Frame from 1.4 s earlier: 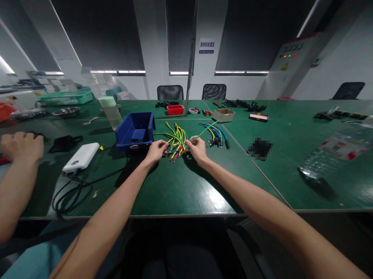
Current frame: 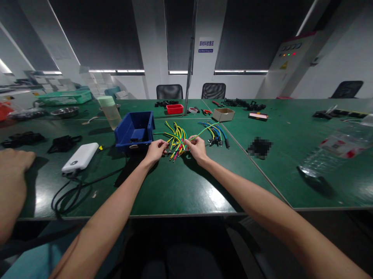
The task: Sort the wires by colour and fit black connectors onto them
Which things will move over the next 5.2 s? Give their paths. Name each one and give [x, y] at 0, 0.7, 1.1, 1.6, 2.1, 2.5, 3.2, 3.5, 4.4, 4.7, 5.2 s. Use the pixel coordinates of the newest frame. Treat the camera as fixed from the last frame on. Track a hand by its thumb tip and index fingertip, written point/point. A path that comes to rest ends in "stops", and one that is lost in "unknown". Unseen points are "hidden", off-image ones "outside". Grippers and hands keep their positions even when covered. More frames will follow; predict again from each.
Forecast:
left hand: [170, 143]/[168, 146] [170, 144]/[169, 147] [171, 143]/[169, 147] [171, 144]/[169, 147] [171, 144]/[169, 147] [172, 144]/[170, 147] [175, 146]/[174, 147] [175, 149]/[176, 145] stops

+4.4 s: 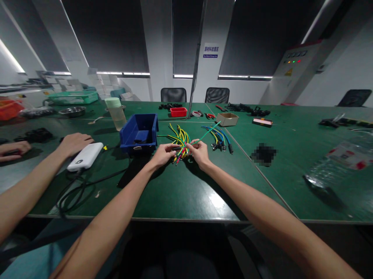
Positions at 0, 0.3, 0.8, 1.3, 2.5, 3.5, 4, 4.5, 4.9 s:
right hand: [186, 144]/[190, 144] [187, 144]/[190, 144] [187, 144]/[191, 144] [187, 143]/[191, 144] [187, 143]/[191, 145] [183, 146]/[183, 153] [183, 146]/[188, 155] stops

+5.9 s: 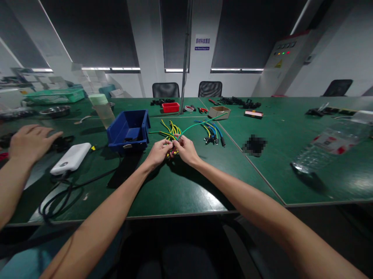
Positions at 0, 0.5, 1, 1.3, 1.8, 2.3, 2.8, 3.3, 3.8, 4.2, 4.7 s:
green wire: [197, 124] [196, 121] [202, 117] [208, 111] [214, 110] [213, 115] [213, 122] [214, 124] [214, 126] [213, 127] hidden
small black connector: hidden hidden [163, 146] [164, 147] [161, 145] [157, 144] [157, 144] [157, 143] [156, 143] [152, 141] [151, 140]
left hand: [175, 145]/[173, 146] [169, 142]/[168, 144] [168, 148]/[168, 146] [166, 150]/[168, 147] [164, 148]/[165, 145] [163, 145]/[163, 144] [163, 145]/[164, 144] [163, 145]/[164, 144] [163, 142]/[162, 143] [160, 139]/[161, 140] [158, 138]/[158, 136]
right hand: [174, 142]/[173, 138] [177, 141]/[176, 138] [189, 137]/[189, 140] [200, 134]/[198, 134] [210, 133]/[211, 133] [215, 137]/[216, 134] [214, 138]/[216, 135] [214, 138]/[217, 136] [215, 137]/[217, 136] [217, 130]/[217, 126] [213, 127]/[213, 124]

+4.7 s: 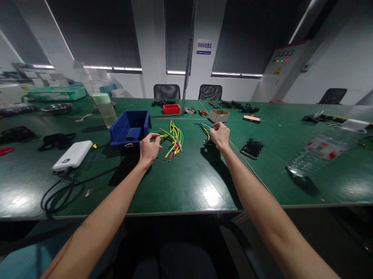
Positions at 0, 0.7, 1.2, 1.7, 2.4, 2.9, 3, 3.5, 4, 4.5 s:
yellow wire: [168, 135] [168, 136] [169, 136] [167, 136] [168, 138] [168, 137] [167, 136] [161, 137] stops
left hand: [159, 138]/[160, 137] [160, 135]/[159, 135] [163, 142]/[163, 142] [156, 133]/[156, 133] [156, 132]/[158, 138] [160, 135]/[161, 141] [157, 133]/[158, 137] [145, 133]/[148, 135] [136, 138]/[140, 138] [141, 132]/[144, 135]
right hand: [213, 130]/[213, 127] [210, 130]/[210, 127] [207, 132]/[207, 128] [208, 132]/[206, 132] [198, 137]/[196, 138] [174, 156]/[169, 147] [174, 155]/[170, 146] [174, 153]/[172, 144] [176, 151]/[176, 141] [172, 150]/[177, 142]

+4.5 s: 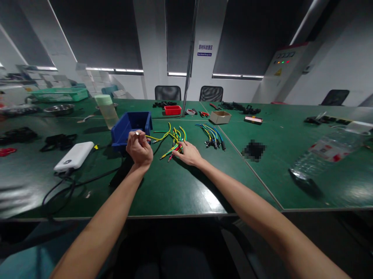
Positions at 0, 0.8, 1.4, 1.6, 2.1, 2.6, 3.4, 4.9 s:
yellow wire: [159, 139] [160, 140] [160, 140] [162, 140] [163, 137] [181, 136] [189, 138] [187, 142]
left hand: [142, 134]/[145, 136] [148, 134]/[151, 136] [146, 133]/[151, 139] [145, 133]/[149, 137] [142, 134]/[146, 136] [152, 132]/[158, 135] [173, 145]/[173, 145] [138, 135]/[137, 133]
right hand: [173, 152]/[178, 144] [173, 152]/[179, 145] [171, 153]/[175, 142] [173, 148]/[177, 140] [180, 145]/[178, 144] [185, 133]/[185, 134] [190, 132]/[189, 132] [190, 133]/[186, 137]

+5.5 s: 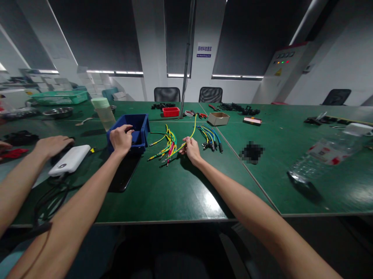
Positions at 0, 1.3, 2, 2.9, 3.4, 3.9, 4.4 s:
yellow wire: [185, 144] [193, 146] [201, 140] stops
left hand: [132, 130]/[132, 126] [157, 153]/[160, 151] [157, 152]/[161, 150] [162, 153]/[163, 150] stops
right hand: [187, 137]/[184, 140] [192, 141]/[191, 145] [196, 138]/[195, 143] stops

